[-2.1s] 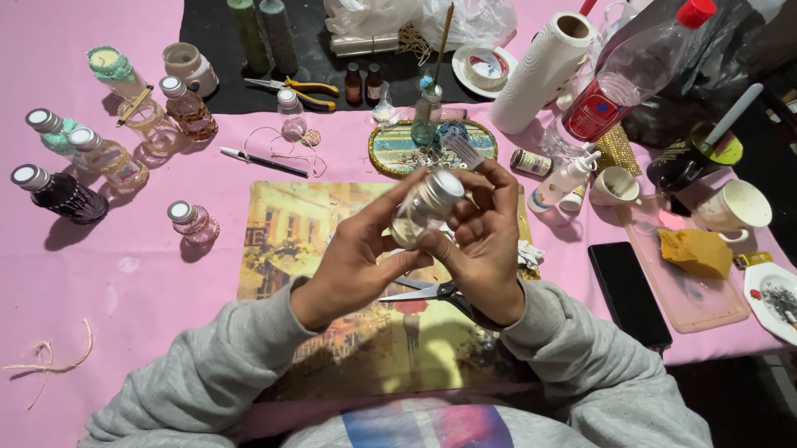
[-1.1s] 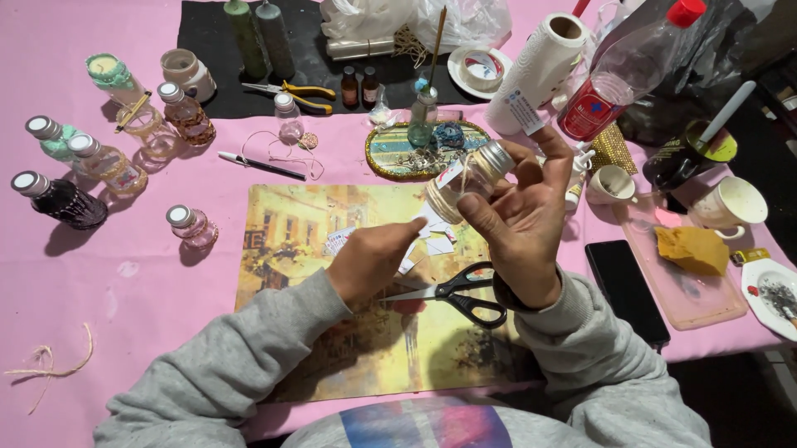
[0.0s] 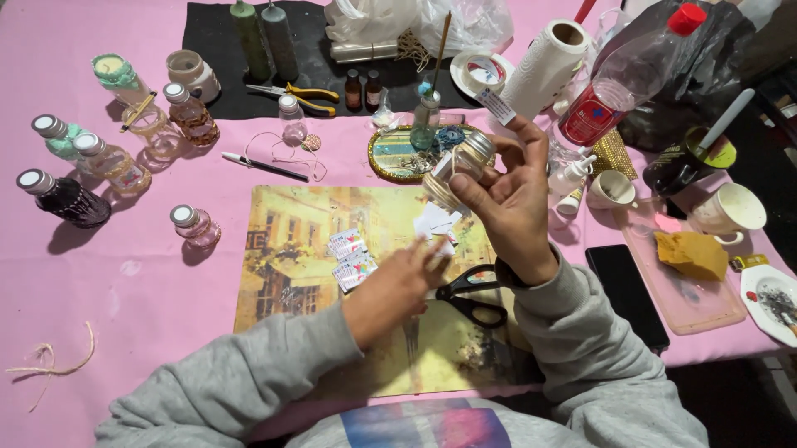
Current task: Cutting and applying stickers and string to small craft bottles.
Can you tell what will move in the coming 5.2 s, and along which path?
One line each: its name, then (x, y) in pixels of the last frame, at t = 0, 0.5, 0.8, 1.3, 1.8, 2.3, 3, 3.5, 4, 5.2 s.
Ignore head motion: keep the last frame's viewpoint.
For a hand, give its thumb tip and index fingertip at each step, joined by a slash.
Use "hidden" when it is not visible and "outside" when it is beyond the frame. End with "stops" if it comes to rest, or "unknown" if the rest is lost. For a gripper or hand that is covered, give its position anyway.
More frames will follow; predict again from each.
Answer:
small clear glass bottle with silver cap and twine: (457, 172) (441, 191) (438, 188) (422, 207) (407, 199) (414, 206) (418, 206) (419, 201) stops
small white printed sticker: (496, 106) (469, 123) (464, 125) (438, 137) (465, 143) (421, 230) (451, 207) (429, 214) (420, 215) (420, 214)
left hand: (430, 297)/(446, 267) (402, 218)/(395, 198) (421, 301)/(411, 278) (433, 251)/(383, 162) (416, 239)/(407, 196) (423, 251)/(413, 201) (421, 250)/(421, 203) (419, 238)/(426, 203) (416, 233)/(423, 200) (415, 233)/(418, 197)
right hand: (458, 181)/(507, 114) (440, 209)/(487, 134) (429, 208)/(481, 134) (418, 232)/(456, 147) (466, 184)/(482, 151) (444, 224)/(448, 228) (482, 201)/(469, 208) (452, 213)/(450, 217) (438, 215)/(439, 223) (435, 214)/(438, 215)

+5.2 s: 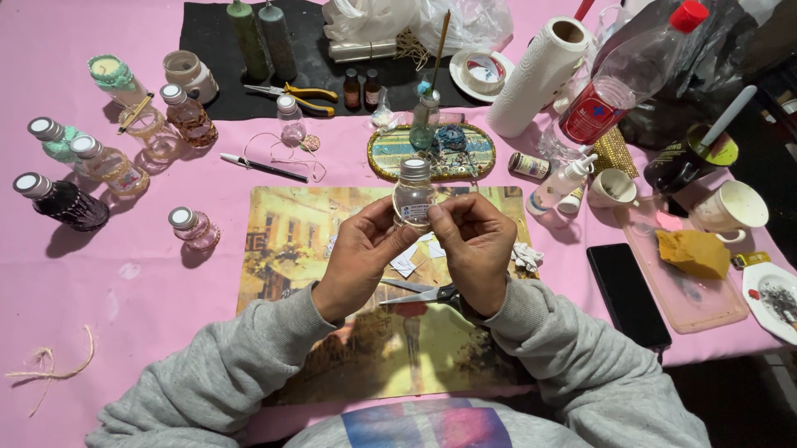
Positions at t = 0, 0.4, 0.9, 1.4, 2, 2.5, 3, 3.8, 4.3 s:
left hand: (415, 232)/(418, 196) (415, 232)/(419, 198) (415, 232)/(419, 201) (416, 236)/(417, 196) (399, 222)/(412, 200) (388, 218)/(410, 199) (404, 223)/(411, 202) (398, 223)/(412, 201) (395, 209)/(412, 194)
right hand: (435, 212)/(438, 214) (433, 213)/(438, 215) (426, 217)/(437, 217) (419, 217)/(438, 218) (415, 222)/(438, 225) (419, 221)/(436, 224) (419, 221)/(427, 222) (428, 212)/(434, 209) (443, 187)/(421, 197)

